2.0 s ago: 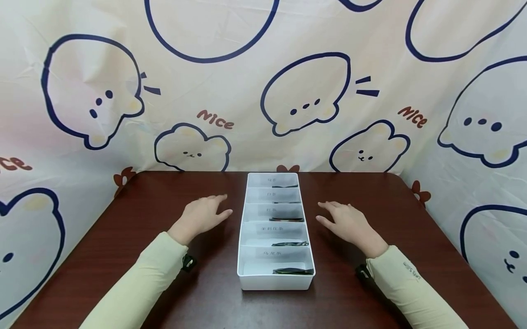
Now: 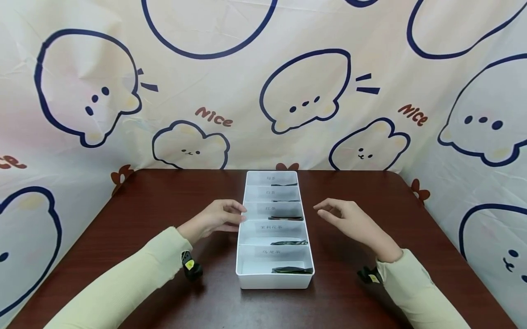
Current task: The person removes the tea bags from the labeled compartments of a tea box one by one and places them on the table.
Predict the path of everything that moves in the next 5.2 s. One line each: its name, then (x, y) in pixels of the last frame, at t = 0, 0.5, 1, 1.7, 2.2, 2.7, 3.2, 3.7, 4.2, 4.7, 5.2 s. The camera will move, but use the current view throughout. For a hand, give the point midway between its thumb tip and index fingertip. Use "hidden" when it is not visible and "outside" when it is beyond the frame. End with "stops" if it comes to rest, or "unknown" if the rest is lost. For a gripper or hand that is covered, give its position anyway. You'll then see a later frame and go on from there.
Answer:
light green tea bag: (292, 269) (292, 269) (291, 268) (290, 268) (290, 268) (296, 244) (316, 181) (316, 183) (315, 198) stops
right hand: (311, 212) (305, 247) (299, 271) (303, 276) (304, 273) (306, 231) (326, 168) (319, 171) (315, 185) (313, 189) (311, 191)

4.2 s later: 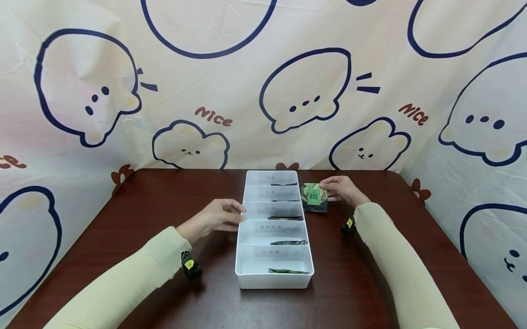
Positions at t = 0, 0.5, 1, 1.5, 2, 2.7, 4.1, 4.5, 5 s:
right hand: (315, 184) (313, 189) (311, 191) (310, 192) (310, 192) (312, 185) (295, 277) (298, 278) (301, 264)

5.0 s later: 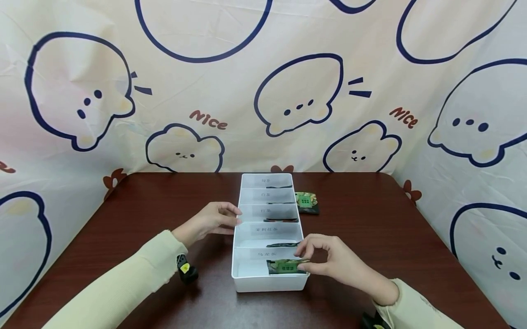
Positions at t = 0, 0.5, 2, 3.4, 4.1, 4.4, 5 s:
light green tea bag: (287, 267) (293, 243) (330, 181) (330, 203) stops
right hand: (297, 265) (303, 230) (333, 170) (330, 194) (329, 195) (329, 194) (335, 176)

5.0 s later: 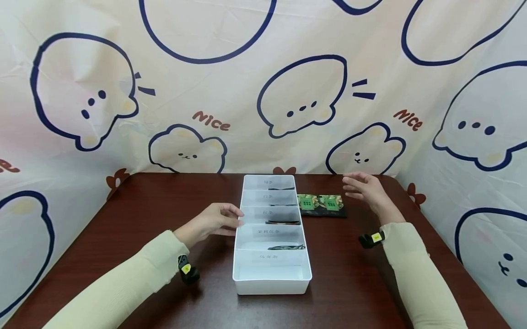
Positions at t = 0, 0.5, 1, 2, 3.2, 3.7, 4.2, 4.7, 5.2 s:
dark teal tea bag: (287, 247) (287, 247) (287, 247) (285, 245) (314, 201) (340, 182) (354, 188) (359, 199) (359, 204)
right hand: (338, 178) (313, 210) (295, 244) (295, 251) (321, 185) (344, 169) (355, 175) (359, 187) (358, 193)

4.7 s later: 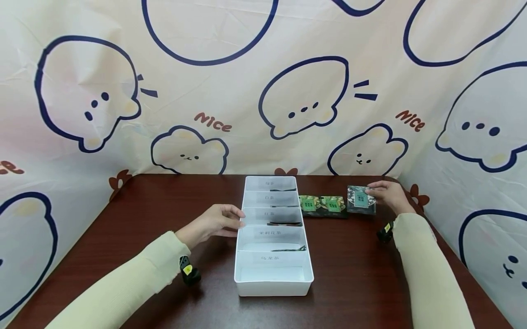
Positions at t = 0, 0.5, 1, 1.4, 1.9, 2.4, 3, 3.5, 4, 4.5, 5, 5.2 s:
right hand: (361, 188) (360, 194) (357, 197) (355, 198) (354, 199) (354, 199) (355, 192) (343, 171) (312, 196) (293, 240) (292, 253) (294, 254)

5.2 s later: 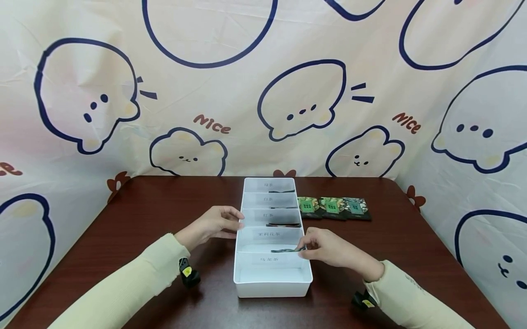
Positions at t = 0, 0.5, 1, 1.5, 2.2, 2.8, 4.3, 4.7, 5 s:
dark teal tea bag: (287, 250) (286, 244) (304, 210) (321, 205) (318, 228) (317, 232) stops
right hand: (293, 255) (295, 244) (311, 202) (325, 192) (318, 213) (315, 220) (313, 225) (314, 225) (315, 215)

